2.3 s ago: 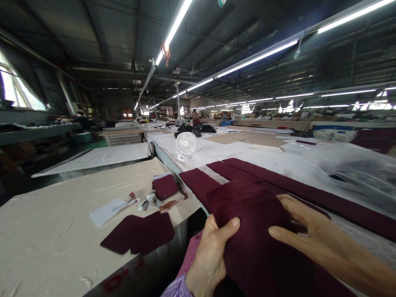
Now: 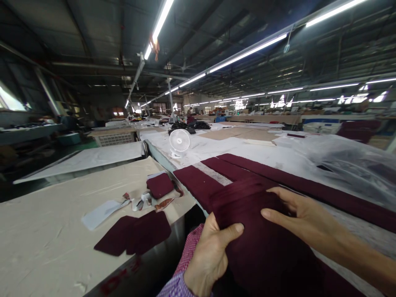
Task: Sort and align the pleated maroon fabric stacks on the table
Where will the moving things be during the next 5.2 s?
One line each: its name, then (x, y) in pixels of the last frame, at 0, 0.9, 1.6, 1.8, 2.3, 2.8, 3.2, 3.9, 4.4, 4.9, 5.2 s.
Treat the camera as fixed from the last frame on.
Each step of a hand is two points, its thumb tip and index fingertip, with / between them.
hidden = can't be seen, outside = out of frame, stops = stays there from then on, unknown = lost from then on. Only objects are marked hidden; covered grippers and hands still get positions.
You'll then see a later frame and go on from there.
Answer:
stack of maroon fabric pieces: (255, 235) (263, 244) (250, 232) (248, 232) (247, 233) (246, 234) (248, 238) (240, 228) (241, 225) (240, 227) (240, 230)
left hand: (247, 227)/(237, 207) (273, 243)/(261, 216) (235, 219)/(231, 205) (236, 221)/(232, 208) (232, 219)/(230, 208) (233, 220)/(232, 208) (237, 221)/(238, 210) (222, 209)/(219, 200) (224, 210)/(220, 201) (229, 215)/(226, 205) (230, 218)/(228, 208)
right hand: (261, 207)/(258, 189) (265, 215)/(263, 222) (262, 211)/(254, 195) (262, 213)/(254, 191) (263, 212)/(258, 195) (262, 218)/(258, 205) (260, 228)/(264, 221) (255, 218)/(257, 227) (254, 218)/(246, 220) (257, 213)/(254, 194) (257, 215)/(251, 205)

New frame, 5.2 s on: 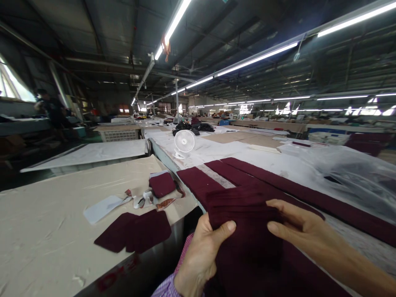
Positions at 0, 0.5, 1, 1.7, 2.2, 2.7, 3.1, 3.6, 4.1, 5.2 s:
stack of maroon fabric pieces: (247, 237) (251, 239) (254, 245) (256, 246) (249, 234) (249, 235) (249, 235) (251, 234) stops
left hand: (237, 223)/(235, 213) (243, 226)/(241, 215) (246, 235)/(248, 222) (248, 233)/(248, 217) (236, 221)/(233, 211) (238, 223)/(234, 209) (244, 229)/(240, 213) (211, 202)/(234, 200) (209, 204)/(228, 197) (210, 209)/(226, 200)
right hand: (266, 223)/(258, 211) (266, 218)/(263, 206) (265, 229)/(261, 212) (268, 233)/(262, 215) (262, 238)/(244, 210) (260, 240)/(250, 232) (261, 241)/(258, 239) (260, 238)/(263, 241) (261, 234)/(269, 242) unknown

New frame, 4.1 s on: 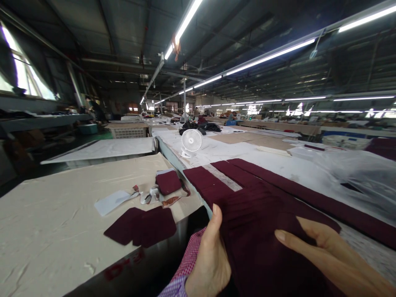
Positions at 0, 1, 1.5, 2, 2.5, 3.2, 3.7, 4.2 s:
left hand: (218, 205)/(238, 199) (220, 210)/(236, 202) (252, 236)/(247, 220) (251, 233)/(245, 220) (218, 202)/(237, 198) (214, 202)/(235, 200) (240, 233)/(246, 211) (253, 232)/(249, 222)

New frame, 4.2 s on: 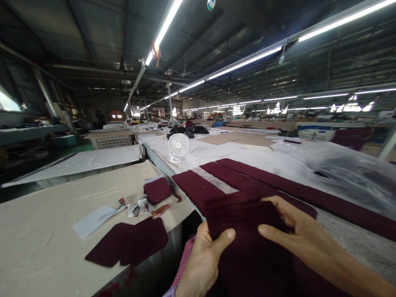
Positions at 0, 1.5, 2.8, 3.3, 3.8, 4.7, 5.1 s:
left hand: (236, 231)/(233, 221) (199, 206)/(217, 199) (188, 198)/(202, 191) (202, 206)/(219, 198) (214, 205)/(239, 204) (204, 226)/(224, 207) (235, 229)/(232, 216)

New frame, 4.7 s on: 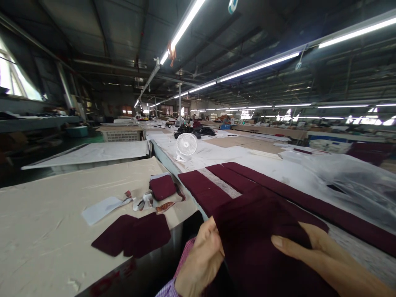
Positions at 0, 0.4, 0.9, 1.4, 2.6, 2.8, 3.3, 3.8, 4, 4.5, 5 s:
stack of maroon fabric pieces: (260, 243) (258, 241) (265, 260) (274, 262) (259, 251) (251, 243) (254, 242) (250, 242) (251, 241) (251, 240) (248, 239)
left hand: (217, 227)/(236, 211) (246, 234)/(242, 220) (253, 250)/(256, 233) (264, 260)/(267, 241) (243, 235)/(236, 227) (237, 230)/(233, 221) (243, 232)/(239, 221) (202, 206)/(222, 196) (207, 207)/(225, 201) (204, 206)/(224, 200) (234, 225)/(216, 202)

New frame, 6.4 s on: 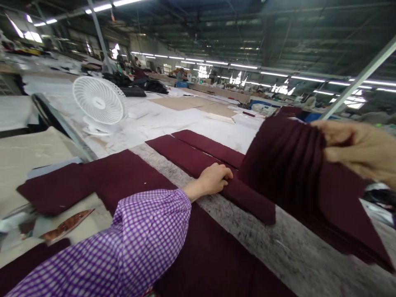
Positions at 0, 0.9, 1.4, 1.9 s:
left hand: (225, 182)/(230, 180) (225, 182)/(231, 183) (229, 184)/(233, 183) (235, 186)/(238, 181)

